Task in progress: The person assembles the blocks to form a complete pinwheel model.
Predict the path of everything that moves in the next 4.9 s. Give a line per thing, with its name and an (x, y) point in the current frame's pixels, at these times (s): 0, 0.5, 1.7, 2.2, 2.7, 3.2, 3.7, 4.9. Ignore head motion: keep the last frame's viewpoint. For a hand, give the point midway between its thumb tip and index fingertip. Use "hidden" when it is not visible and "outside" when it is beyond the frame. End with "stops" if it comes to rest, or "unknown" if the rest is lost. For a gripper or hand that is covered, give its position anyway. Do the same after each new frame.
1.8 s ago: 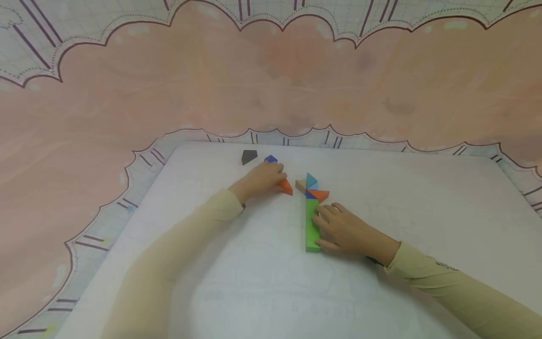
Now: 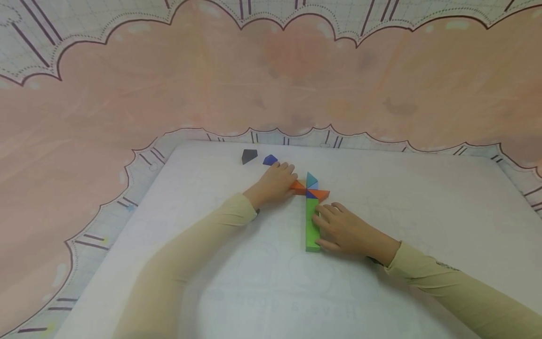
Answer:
dark blue polygon block: (270, 160) (270, 160) (270, 160) (270, 160) (270, 160) (271, 162) (269, 168) (268, 175)
left hand: (290, 186) (283, 187) (283, 186) (276, 179) (259, 157) (264, 158) (261, 162) (262, 175)

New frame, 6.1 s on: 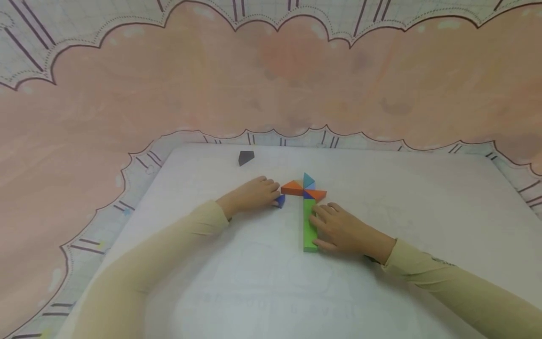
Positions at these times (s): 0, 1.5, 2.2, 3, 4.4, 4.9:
dark blue polygon block: (280, 201) (283, 202) (295, 202) (298, 199) stops
left hand: (272, 201) (279, 200) (290, 198) (287, 202) (239, 155) (242, 165)

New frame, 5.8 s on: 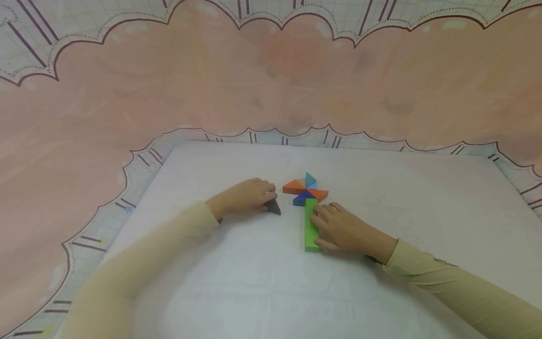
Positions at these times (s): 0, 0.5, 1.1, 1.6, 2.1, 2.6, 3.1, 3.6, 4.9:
dark blue polygon block: (300, 199) (300, 199) (300, 199) (300, 199) (300, 199) (300, 199) (300, 199) (301, 194) (288, 197)
dark gray polygon block: (273, 206) (289, 217) (292, 217) (293, 215) (295, 214) stops
left hand: (266, 203) (286, 212) (290, 212) (287, 211) (287, 214) (288, 212) (288, 209) (289, 206) (280, 197)

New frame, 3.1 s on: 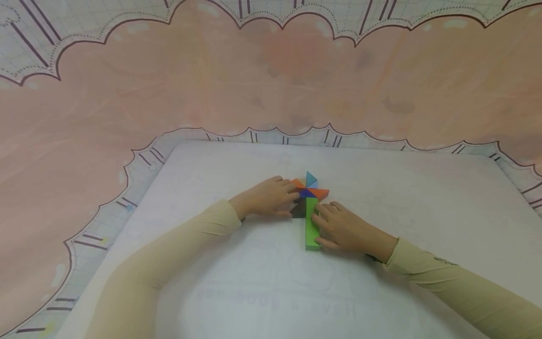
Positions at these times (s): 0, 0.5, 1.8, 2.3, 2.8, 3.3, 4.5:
dark blue polygon block: (302, 193) (302, 193) (289, 196) hidden hidden hidden (295, 192)
left hand: (289, 209) (290, 205) (281, 196) (287, 211) (288, 211) (288, 202) (286, 190)

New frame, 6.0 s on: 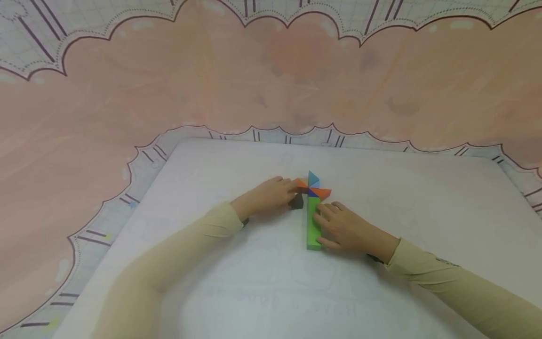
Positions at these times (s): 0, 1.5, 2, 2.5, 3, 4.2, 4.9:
left hand: (288, 201) (294, 200) (286, 198) (284, 198) (287, 204) (293, 199) (280, 190)

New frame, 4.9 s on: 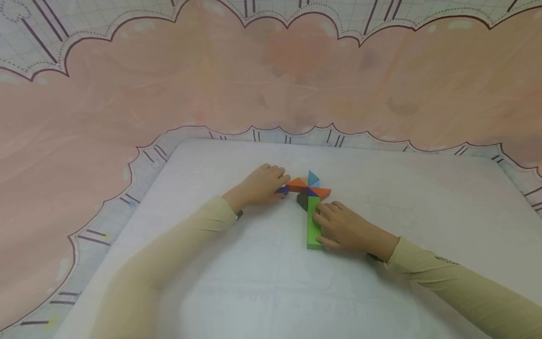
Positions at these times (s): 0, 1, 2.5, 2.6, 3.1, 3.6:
dark blue polygon block: (283, 190) (285, 195) (292, 196) (292, 196) (296, 193) (302, 191)

